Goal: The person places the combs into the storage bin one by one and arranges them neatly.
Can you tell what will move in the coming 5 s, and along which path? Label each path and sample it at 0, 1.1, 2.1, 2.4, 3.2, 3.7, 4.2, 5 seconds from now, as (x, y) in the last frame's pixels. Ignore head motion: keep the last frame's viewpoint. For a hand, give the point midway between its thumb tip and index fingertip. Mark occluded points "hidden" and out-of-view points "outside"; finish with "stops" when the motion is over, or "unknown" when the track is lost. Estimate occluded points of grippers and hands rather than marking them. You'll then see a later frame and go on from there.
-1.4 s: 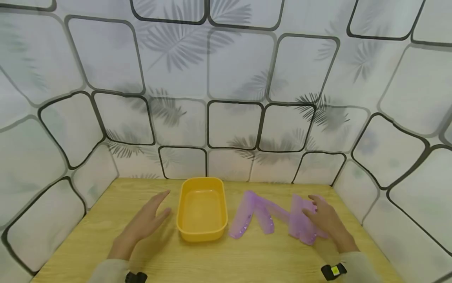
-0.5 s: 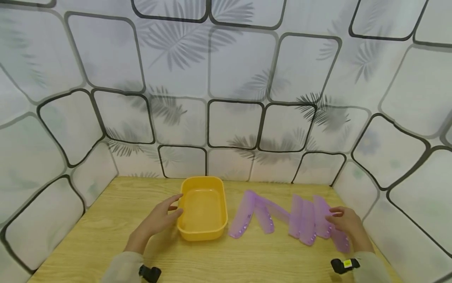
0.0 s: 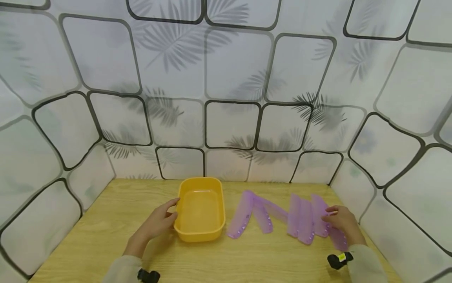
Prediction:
translucent purple comb: (320, 215) (319, 214) (318, 213) (317, 213) (316, 212) (311, 205) (297, 200) (280, 197)
right hand: (324, 214) (324, 213) (320, 211) (320, 211) (321, 207) (315, 202) (302, 197) (284, 194)

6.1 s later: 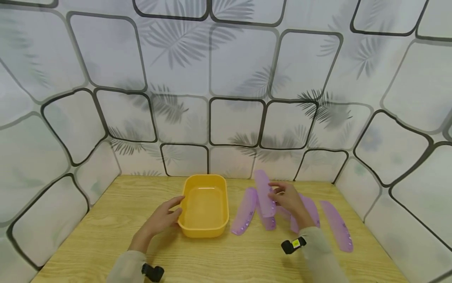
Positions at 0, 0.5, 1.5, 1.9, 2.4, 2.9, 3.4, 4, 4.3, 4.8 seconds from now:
translucent purple comb: (265, 193) (254, 194) (237, 195) (232, 196) (223, 197) (216, 199) (210, 202) (204, 204) (202, 205) (199, 207)
right hand: (268, 190) (258, 189) (241, 191) (235, 191) (226, 193) (219, 194) (213, 197) (207, 199) (204, 200) (201, 202)

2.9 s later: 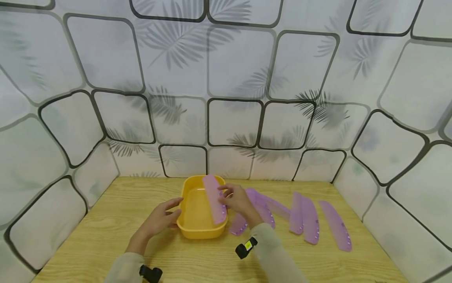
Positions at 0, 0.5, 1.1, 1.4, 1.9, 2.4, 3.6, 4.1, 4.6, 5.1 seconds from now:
translucent purple comb: (215, 200) (209, 202) (203, 204) (201, 206) (198, 208) stops
right hand: (218, 195) (212, 197) (205, 200) (203, 201) (200, 203) (200, 210) (204, 202) (223, 197) (243, 201) (249, 205)

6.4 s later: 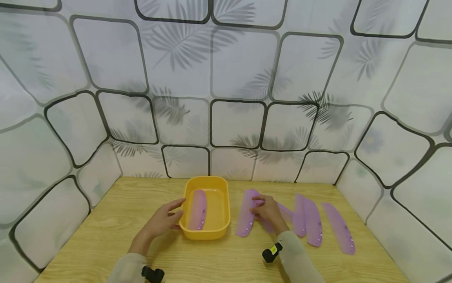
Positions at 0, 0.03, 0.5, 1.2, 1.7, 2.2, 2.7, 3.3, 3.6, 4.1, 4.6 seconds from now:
translucent purple comb: (246, 214) (246, 214) (247, 213) (249, 210) (247, 207) (244, 205) (242, 203) (236, 203) (234, 203) (229, 203) (222, 202)
right hand: (252, 205) (252, 205) (252, 202) (254, 199) (252, 196) (250, 194) (247, 192) (241, 190) (238, 190) (233, 190) (226, 189)

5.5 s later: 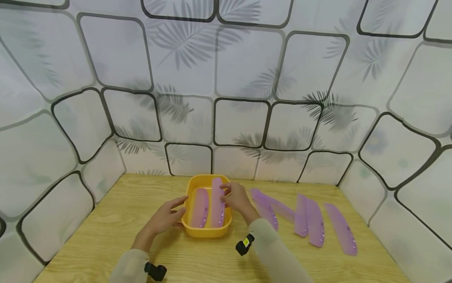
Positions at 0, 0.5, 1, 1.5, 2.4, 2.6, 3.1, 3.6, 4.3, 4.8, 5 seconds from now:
right hand: (220, 193) (217, 194) (217, 195) (217, 199) (232, 195) (238, 197) (256, 202) (269, 201) (291, 204) (306, 206) (309, 208)

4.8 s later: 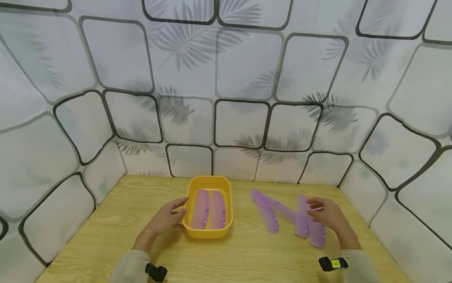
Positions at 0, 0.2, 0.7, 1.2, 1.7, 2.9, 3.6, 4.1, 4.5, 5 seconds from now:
right hand: (307, 206) (310, 209) (316, 213) (316, 217) (313, 219) (316, 215) (316, 217) (316, 216) (315, 213) (313, 212)

